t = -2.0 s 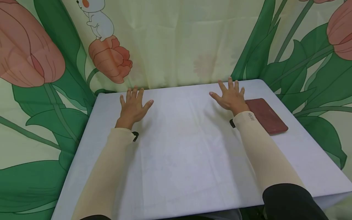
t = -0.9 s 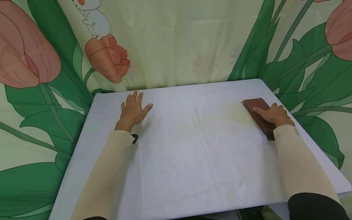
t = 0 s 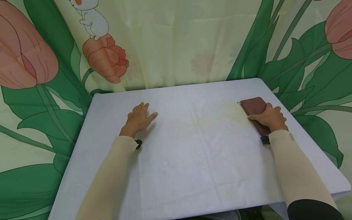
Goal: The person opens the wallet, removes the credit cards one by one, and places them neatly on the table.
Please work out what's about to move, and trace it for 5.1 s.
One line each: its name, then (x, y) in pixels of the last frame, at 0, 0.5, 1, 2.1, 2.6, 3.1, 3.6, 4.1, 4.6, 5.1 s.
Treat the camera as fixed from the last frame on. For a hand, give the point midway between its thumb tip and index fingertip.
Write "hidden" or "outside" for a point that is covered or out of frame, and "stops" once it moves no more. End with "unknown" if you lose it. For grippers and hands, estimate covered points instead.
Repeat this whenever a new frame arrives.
pink-brown zip wallet: (261, 115) (248, 111) (224, 106) (183, 114) (179, 118) stops
right hand: (262, 111) (253, 102) (227, 95) (180, 111) (177, 115) (177, 115) (177, 115) (176, 115) (176, 115) (174, 112)

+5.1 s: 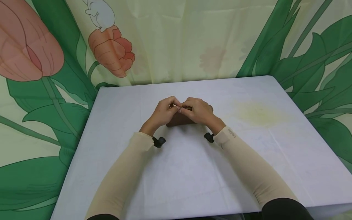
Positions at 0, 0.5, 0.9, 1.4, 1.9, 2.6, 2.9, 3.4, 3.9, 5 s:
right hand: (181, 110) (186, 108) (198, 109) (204, 103) (212, 103) (214, 108) (215, 109) (214, 105) (214, 108) (214, 109)

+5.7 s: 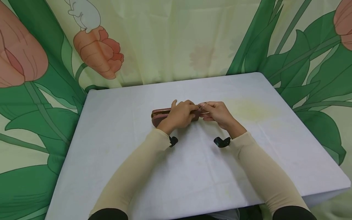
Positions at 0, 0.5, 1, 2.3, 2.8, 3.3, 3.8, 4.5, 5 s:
left hand: (199, 112) (199, 113) (199, 112) (196, 112) (182, 108) (172, 110) stops
right hand: (202, 105) (202, 109) (202, 107) (203, 116) (204, 119) (210, 110) (199, 104) (183, 108) (182, 107)

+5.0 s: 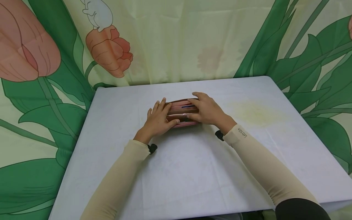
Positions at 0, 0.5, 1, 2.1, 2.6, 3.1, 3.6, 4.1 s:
red VIP card: hidden hidden hidden hidden hidden (190, 92) (222, 95) (220, 102)
right hand: (190, 108) (193, 106) (193, 107) (193, 108) (191, 110) (200, 93) (231, 97) (228, 103)

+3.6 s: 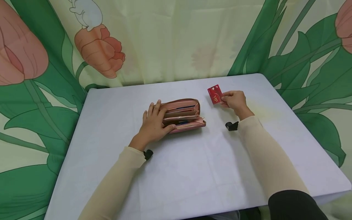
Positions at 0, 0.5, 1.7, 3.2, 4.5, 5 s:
red VIP card: (216, 94) (214, 101) stops
blue card: (186, 108) (186, 108) (186, 108) (184, 109) (223, 104) (220, 116)
right hand: (225, 95) (222, 101) (207, 91) (191, 108) (230, 101) (228, 113)

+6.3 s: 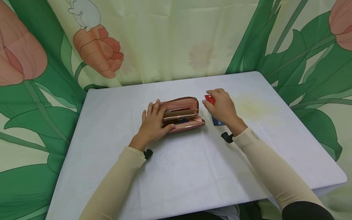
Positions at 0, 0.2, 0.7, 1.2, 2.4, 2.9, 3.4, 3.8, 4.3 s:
red VIP card: hidden hidden hidden (177, 114) (209, 94) (228, 122) (228, 136) stops
left hand: (172, 115) (172, 115) (170, 122) stops
right hand: (208, 97) (196, 101) (184, 110) (183, 114) (217, 94) (236, 123) (236, 135) (234, 136) (235, 124)

